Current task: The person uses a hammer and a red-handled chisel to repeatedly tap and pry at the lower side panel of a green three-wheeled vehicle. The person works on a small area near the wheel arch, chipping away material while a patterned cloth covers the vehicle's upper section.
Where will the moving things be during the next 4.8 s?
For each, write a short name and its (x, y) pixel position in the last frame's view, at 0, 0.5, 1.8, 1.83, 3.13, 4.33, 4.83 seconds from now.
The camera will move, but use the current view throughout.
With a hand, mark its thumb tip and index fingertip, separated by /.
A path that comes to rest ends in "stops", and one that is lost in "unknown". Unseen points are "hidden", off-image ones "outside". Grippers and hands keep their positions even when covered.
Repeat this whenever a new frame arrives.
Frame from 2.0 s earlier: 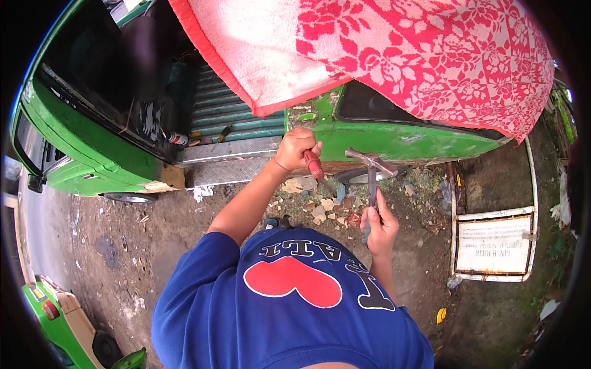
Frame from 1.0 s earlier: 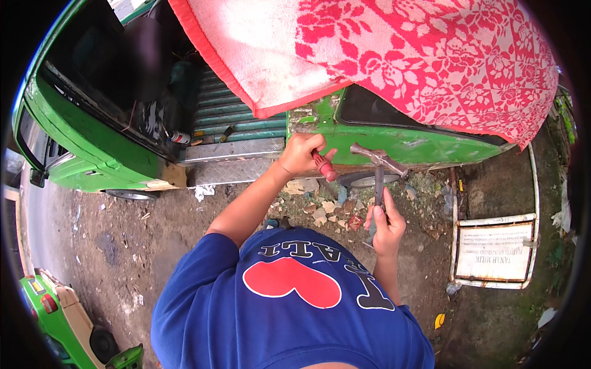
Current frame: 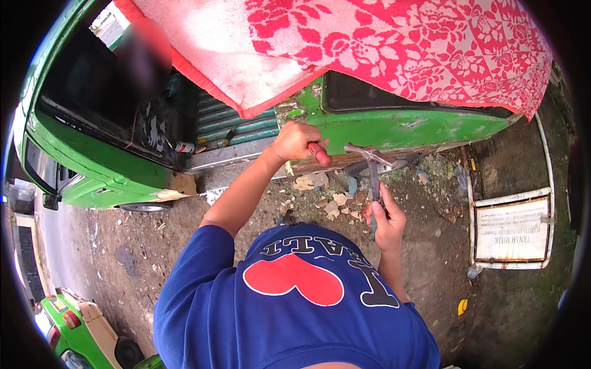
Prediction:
red-handled chisel: (319, 153) (317, 154) (316, 159) (316, 157) (327, 154) (343, 142) (329, 154)
metal hammer with grey grip: (373, 176) (370, 177) (365, 188) (365, 188) (344, 203) (367, 185) (382, 184)
left hand: (325, 145)/(306, 143) (323, 140)/(306, 142) (322, 142)/(305, 146) (322, 143)/(305, 146) (320, 151)/(326, 148) (334, 138)/(335, 135) (329, 144)/(320, 142)
right hand: (374, 204)/(378, 184) (370, 207)/(375, 185) (362, 211)/(368, 192) (362, 211)/(367, 192) (325, 222)/(342, 207) (353, 202)/(365, 187) (371, 203)/(381, 186)

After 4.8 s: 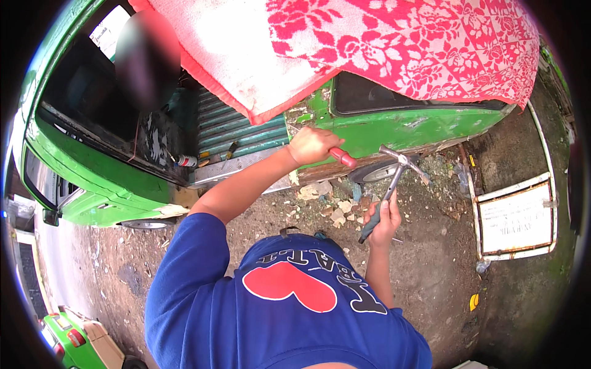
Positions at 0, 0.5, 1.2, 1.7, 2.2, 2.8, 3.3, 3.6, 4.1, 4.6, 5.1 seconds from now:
red-handled chisel: (341, 156) (343, 151) (345, 141) (334, 152) (335, 148) (336, 145) (338, 147) (338, 143) (332, 153) (332, 148) (332, 146)
metal hammer with grey grip: (393, 182) (391, 181) (384, 175) (395, 179) (389, 181) (393, 192) (389, 187) (375, 181) (379, 182) (380, 183) (348, 178)
left hand: (340, 146)/(331, 145) (343, 142)/(332, 141) (342, 136)/(338, 133) (338, 140)/(327, 142) (339, 136)/(324, 139) (338, 136)/(325, 138) (341, 136)/(326, 139) (341, 133)/(327, 136) (336, 140)/(323, 142) (336, 136)/(322, 140) (338, 135)/(322, 140)
right hand: (385, 201)/(392, 184) (385, 203)/(389, 184) (376, 203)/(387, 183) (382, 203)/(393, 182) (377, 206)/(387, 186) (378, 218)/(390, 198) (376, 212)/(390, 192) (367, 208)/(378, 186) (370, 211)/(380, 190) (371, 212)/(381, 190) (360, 222)/(367, 202)

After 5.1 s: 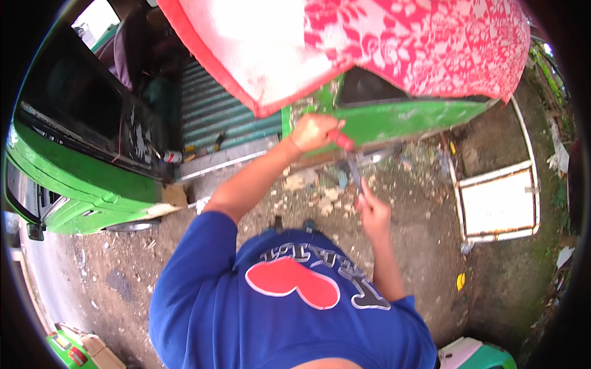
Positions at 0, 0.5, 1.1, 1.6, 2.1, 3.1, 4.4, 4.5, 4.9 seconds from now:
red-handled chisel: (339, 139) (338, 145) (330, 150) (329, 150) (333, 143) (333, 153) (340, 147) (341, 140) (338, 124)
metal hammer with grey grip: (355, 170) (389, 177) (392, 171) (387, 169) (393, 164) (393, 163) (396, 170) (419, 181) (385, 156)
left hand: (345, 128)/(329, 133) (344, 137)/(326, 136) (332, 135)/(318, 139) (331, 136)/(317, 139) (336, 136)/(326, 135) (337, 143)/(325, 144) (339, 127)/(328, 133) (339, 121)/(330, 130) (339, 113)/(331, 121)
right hand: (368, 212)/(374, 193) (383, 203)/(389, 183) (394, 195)/(395, 175) (391, 196)/(391, 176) (392, 190)/(394, 170) (393, 185)/(394, 167) (396, 194)/(400, 173) (401, 195)/(406, 177) (394, 176)/(393, 159)

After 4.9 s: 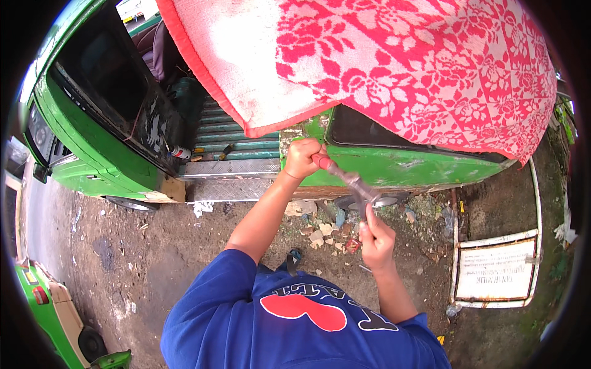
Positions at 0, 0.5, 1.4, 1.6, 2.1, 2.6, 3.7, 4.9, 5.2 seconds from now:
red-handled chisel: (322, 161) (319, 173) (330, 170) (332, 166) (315, 180) (299, 190) (273, 191) (295, 195) (297, 195)
metal hammer with grey grip: (360, 203) (384, 208) (373, 204) (379, 206) (374, 210) (363, 222) (362, 212) (369, 216) (370, 212)
left hand: (327, 150)/(316, 157) (322, 164)/(313, 170) (331, 157)/(320, 162) (333, 156)/(323, 160) (320, 166)/(310, 173) (295, 195)/(291, 193) (285, 182)/(291, 175) (314, 188)/(296, 183) (316, 183)/(296, 182)
right hand: (366, 226)/(366, 208) (377, 233)/(387, 212) (372, 231)/(379, 208) (370, 229)/(379, 208) (367, 235)/(369, 220) (360, 244)/(361, 237) (354, 233)/(353, 226) (359, 239)/(358, 230) (361, 235)/(361, 227)

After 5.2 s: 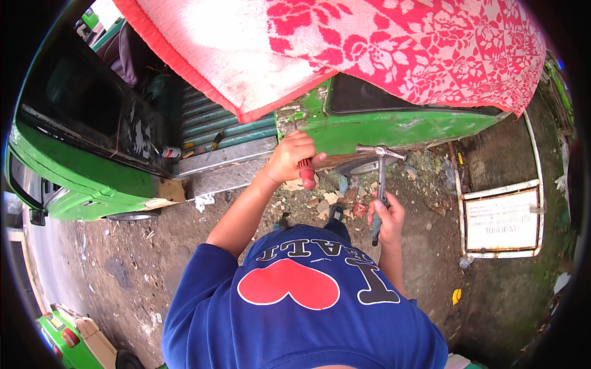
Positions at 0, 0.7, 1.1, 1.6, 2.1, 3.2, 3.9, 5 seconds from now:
red-handled chisel: (306, 173) (314, 150) (315, 137) (325, 128) (332, 162) (338, 145) (342, 139) (337, 140)
metal hammer with grey grip: (381, 177) (367, 181) (381, 189) (365, 173) (420, 173) (379, 194) (389, 175) (392, 177)
left hand: (323, 157)/(302, 159) (325, 135)/(307, 141) (327, 122)/(310, 132) (334, 129)/(323, 136) (340, 145)/(324, 151) (343, 131)/(331, 138) (344, 126)/(332, 133) (341, 126)/(327, 134)
right hand: (377, 201)/(374, 193) (366, 209)/(372, 186) (374, 215)/(383, 197) (371, 199)/(375, 177) (389, 215)/(404, 182) (376, 219)/(384, 199) (383, 211)/(393, 188) (385, 212)/(396, 187)

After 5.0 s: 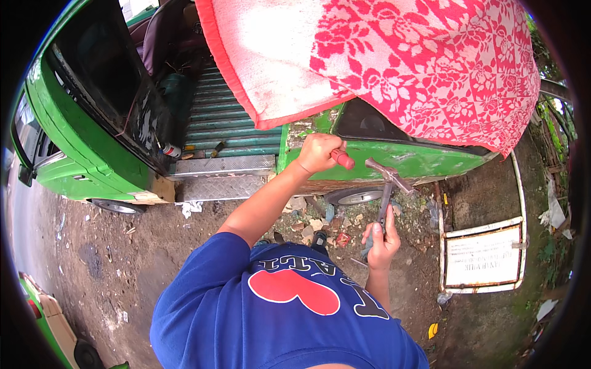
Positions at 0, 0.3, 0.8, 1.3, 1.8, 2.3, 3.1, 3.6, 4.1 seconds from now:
red-handled chisel: (341, 158) (340, 151) (334, 164) (338, 165) (344, 159) (335, 170) (346, 164) stops
metal hammer with grey grip: (386, 195) (367, 195) (386, 205) (385, 205) (395, 214) (390, 202) (392, 215) (390, 200) (388, 204)
right hand: (377, 226)/(388, 205) (367, 223)/(376, 203) (372, 230)/(384, 208) (374, 230)/(385, 211) (374, 230)/(386, 210) (380, 227)/(389, 207) (376, 231)/(390, 211) (377, 226)/(386, 208) (377, 229)/(384, 211)

